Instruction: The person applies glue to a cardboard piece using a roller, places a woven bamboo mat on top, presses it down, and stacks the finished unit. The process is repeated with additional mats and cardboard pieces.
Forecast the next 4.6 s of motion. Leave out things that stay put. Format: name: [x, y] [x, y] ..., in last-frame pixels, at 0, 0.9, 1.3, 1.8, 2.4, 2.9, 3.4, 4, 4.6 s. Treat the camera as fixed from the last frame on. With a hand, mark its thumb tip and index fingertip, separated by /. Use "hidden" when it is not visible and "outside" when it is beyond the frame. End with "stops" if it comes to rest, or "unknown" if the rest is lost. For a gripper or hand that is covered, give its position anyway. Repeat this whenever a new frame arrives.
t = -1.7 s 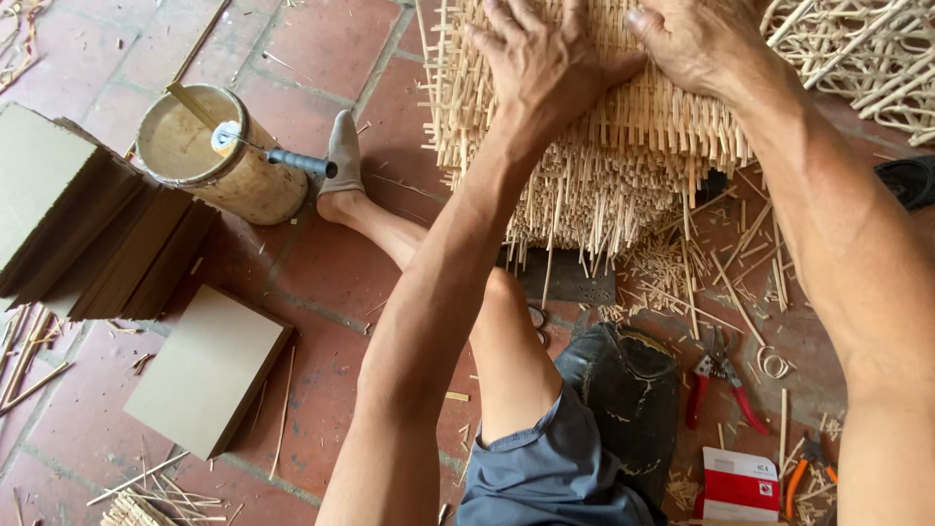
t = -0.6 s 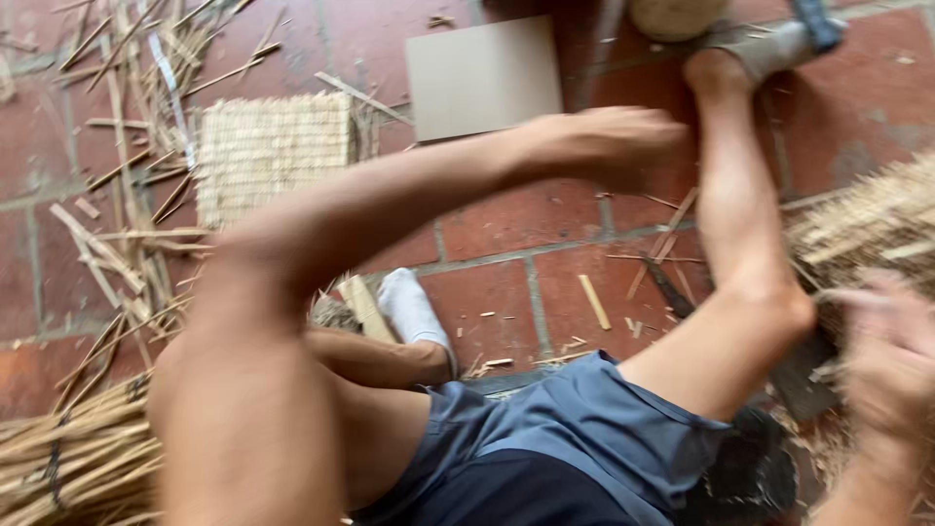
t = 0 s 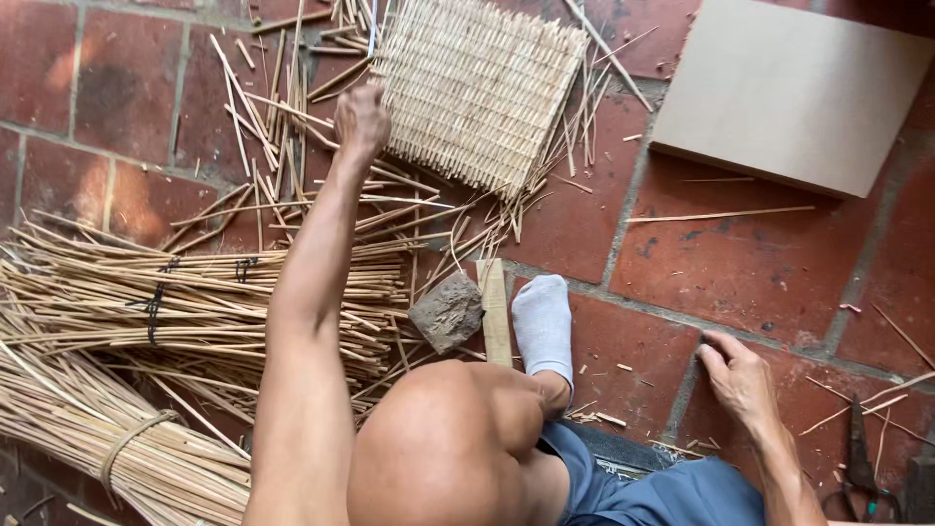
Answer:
woven bamboo mat: [475, 91] [479, 95] [466, 96] [538, 150] [757, 314] [652, 306] [661, 289] [672, 298] [686, 298]
short flat bamboo stick: [751, 441] [751, 441] [751, 441] [751, 441] [751, 441] [751, 441] [751, 441] [833, 390] [832, 268]
left hand: [377, 88]/[392, 97] [415, 115]/[413, 107] [467, 262]/[464, 260] [560, 295]/[535, 286] [628, 289]/[660, 298] [512, 251]/[519, 223] [554, 253]/[559, 236] [712, 393]/[751, 337] [720, 412]/[760, 361]
right hand: [708, 346]/[710, 331] [715, 341]/[710, 334] [717, 343]/[711, 336] [735, 326]/[717, 320] outside/[926, 364] [763, 379]/[783, 360] [790, 385]/[793, 387] [830, 363]/[839, 355] [853, 246]/[833, 245]

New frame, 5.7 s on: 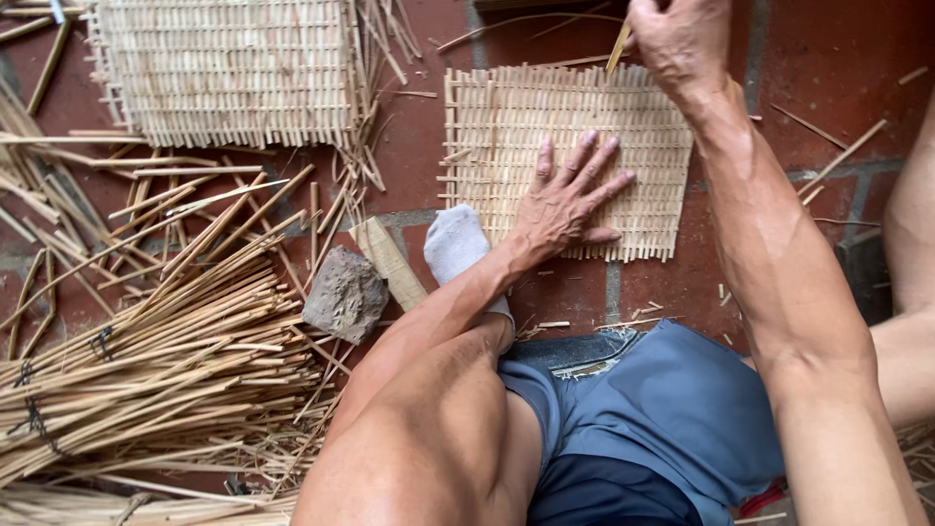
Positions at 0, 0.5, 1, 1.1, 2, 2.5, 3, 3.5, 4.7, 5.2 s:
short flat bamboo stick: hidden [513, 44] [516, 49] [573, 42] [754, 148] stops
left hand: [621, 242]/[634, 169] [592, 217]/[589, 144] [593, 216]/[589, 145] [583, 206]/[576, 141] [547, 215]/[540, 162] [544, 214]/[539, 163] [536, 216]/[532, 175] [529, 225]/[521, 177] [487, 110]/[468, 28] [479, 113]/[464, 38]

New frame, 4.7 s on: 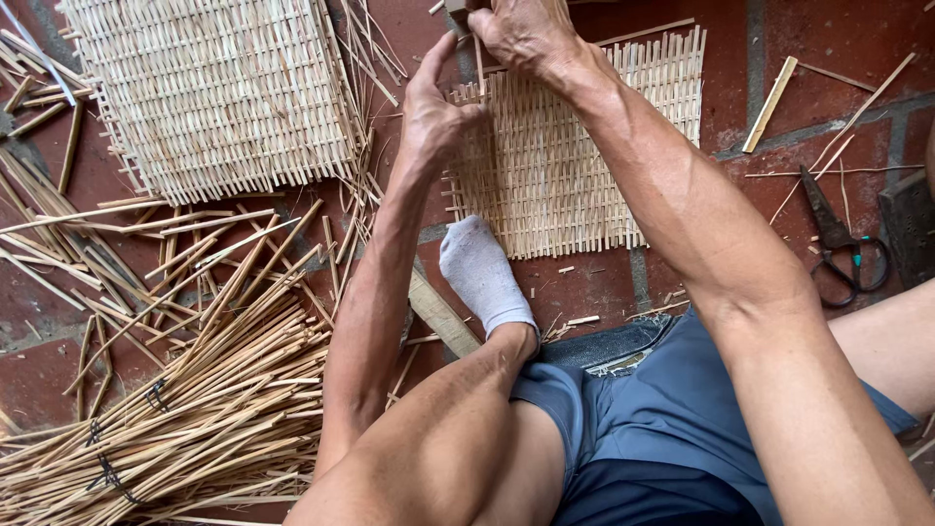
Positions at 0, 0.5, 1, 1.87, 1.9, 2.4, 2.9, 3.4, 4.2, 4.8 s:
left hand: [483, 109]/[451, 30] [475, 114]/[449, 42] [477, 104]/[452, 62] [602, 188]/[599, 138] [602, 188]/[599, 138] [604, 188]/[598, 135] [604, 181]/[601, 131] [602, 167]/[604, 127] [604, 173]/[608, 117] [604, 160]/[605, 113]
right hand: [463, 6]/[464, 11] [449, 67]/[481, 95] [668, 36]/[661, 53] [599, 59]/[604, 68] [599, 60]/[603, 71] [612, 54]/[608, 68] [615, 47]/[617, 78] [612, 52]/[619, 65] [602, 47]/[599, 22] [627, 47]/[616, 59]

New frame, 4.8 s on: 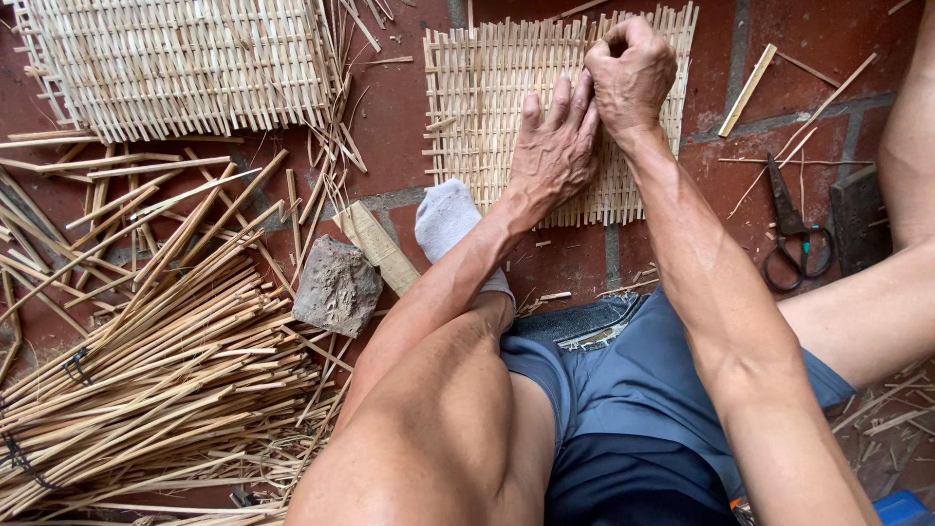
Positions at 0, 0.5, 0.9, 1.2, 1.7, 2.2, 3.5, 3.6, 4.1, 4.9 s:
left hand: [582, 139]/[586, 91] [579, 137]/[589, 90] [583, 149]/[591, 92] [582, 150]/[591, 93] [582, 143]/[594, 86] [585, 138]/[594, 88] [590, 131]/[597, 82] [591, 131]/[598, 82] [583, 139]/[595, 88] [438, 149]/[443, 123]
right hand: [616, 20]/[605, 32] [601, 15]/[608, 27] [584, 39]/[604, 49] [575, 46]/[609, 54] [597, 26]/[601, 5] [604, 24]/[596, 18] [615, 37]/[616, 47] [617, 21]/[619, 37] [610, 11]/[607, 25] [697, 98]/[688, 96]

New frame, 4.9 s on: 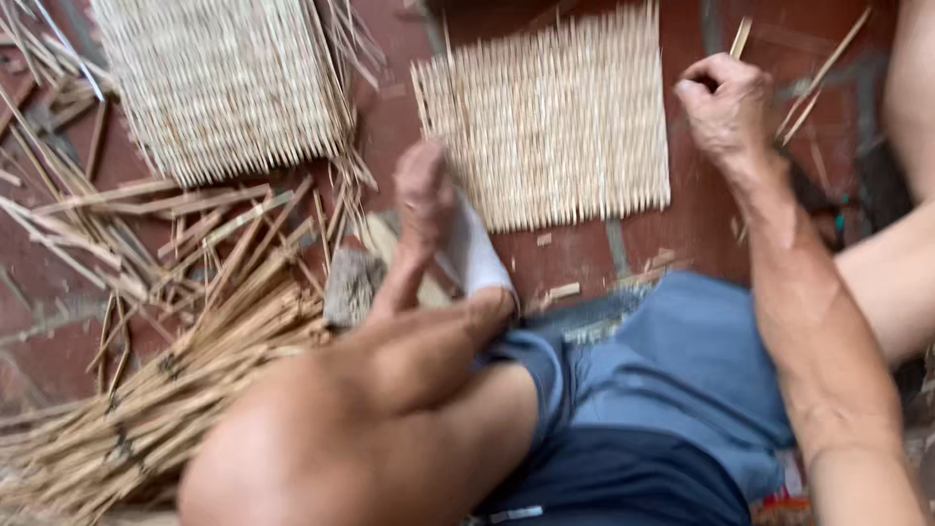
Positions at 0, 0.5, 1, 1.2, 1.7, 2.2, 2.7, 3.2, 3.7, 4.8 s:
short flat bamboo stick: [739, 41] [739, 41] [739, 41] [739, 41] [730, 26] [622, 32] [519, 39] [512, 56] [494, 44] [717, 57]
left hand: [444, 160]/[446, 136] [417, 152]/[424, 131] [433, 155]/[435, 129] [435, 154]/[439, 124] [533, 185]/[514, 116] [534, 194]/[515, 128] [555, 189]/[536, 103] [559, 188]/[538, 104] [558, 187]/[537, 103] [510, 190]/[505, 160]
right hand: [688, 77]/[681, 77] [683, 110]/[672, 111] [674, 106]/[673, 110] [676, 106]/[674, 109] [740, 42]/[733, 48] [688, 33]/[682, 40] [544, 37]/[533, 43] [537, 31]/[534, 56] [531, 26]/[524, 48] outside

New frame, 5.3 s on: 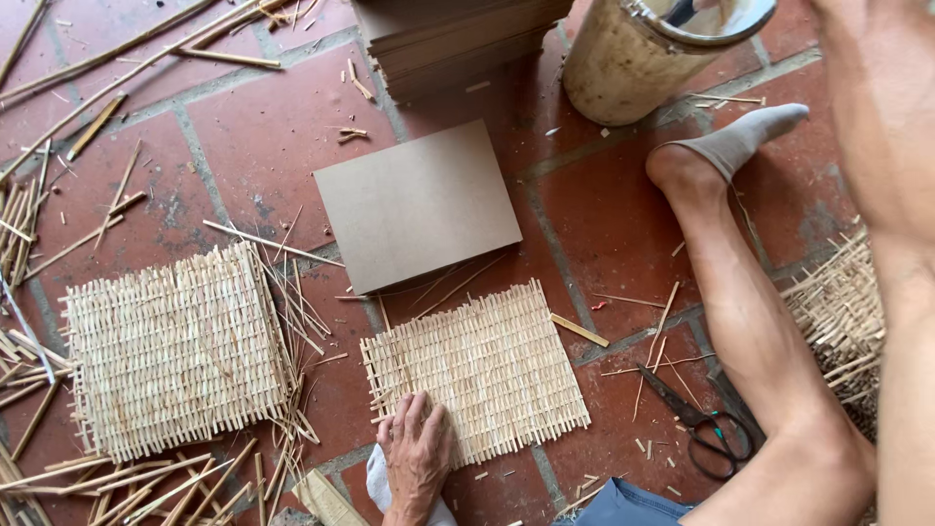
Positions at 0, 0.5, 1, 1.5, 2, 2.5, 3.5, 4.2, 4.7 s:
glue roller with dark handle: [726, 36] [701, 15] [699, 19] [750, 15] [754, 19] [595, 117] [475, 161] [458, 157] [400, 190]
left hand: [449, 429]/[439, 406] [450, 427]/[438, 403] [446, 416]/[435, 396] [444, 416]/[433, 394] [444, 414]/[433, 392] [446, 407]/[438, 391] [456, 420]/[446, 396] [456, 417]/[448, 395] [455, 411]/[448, 392]

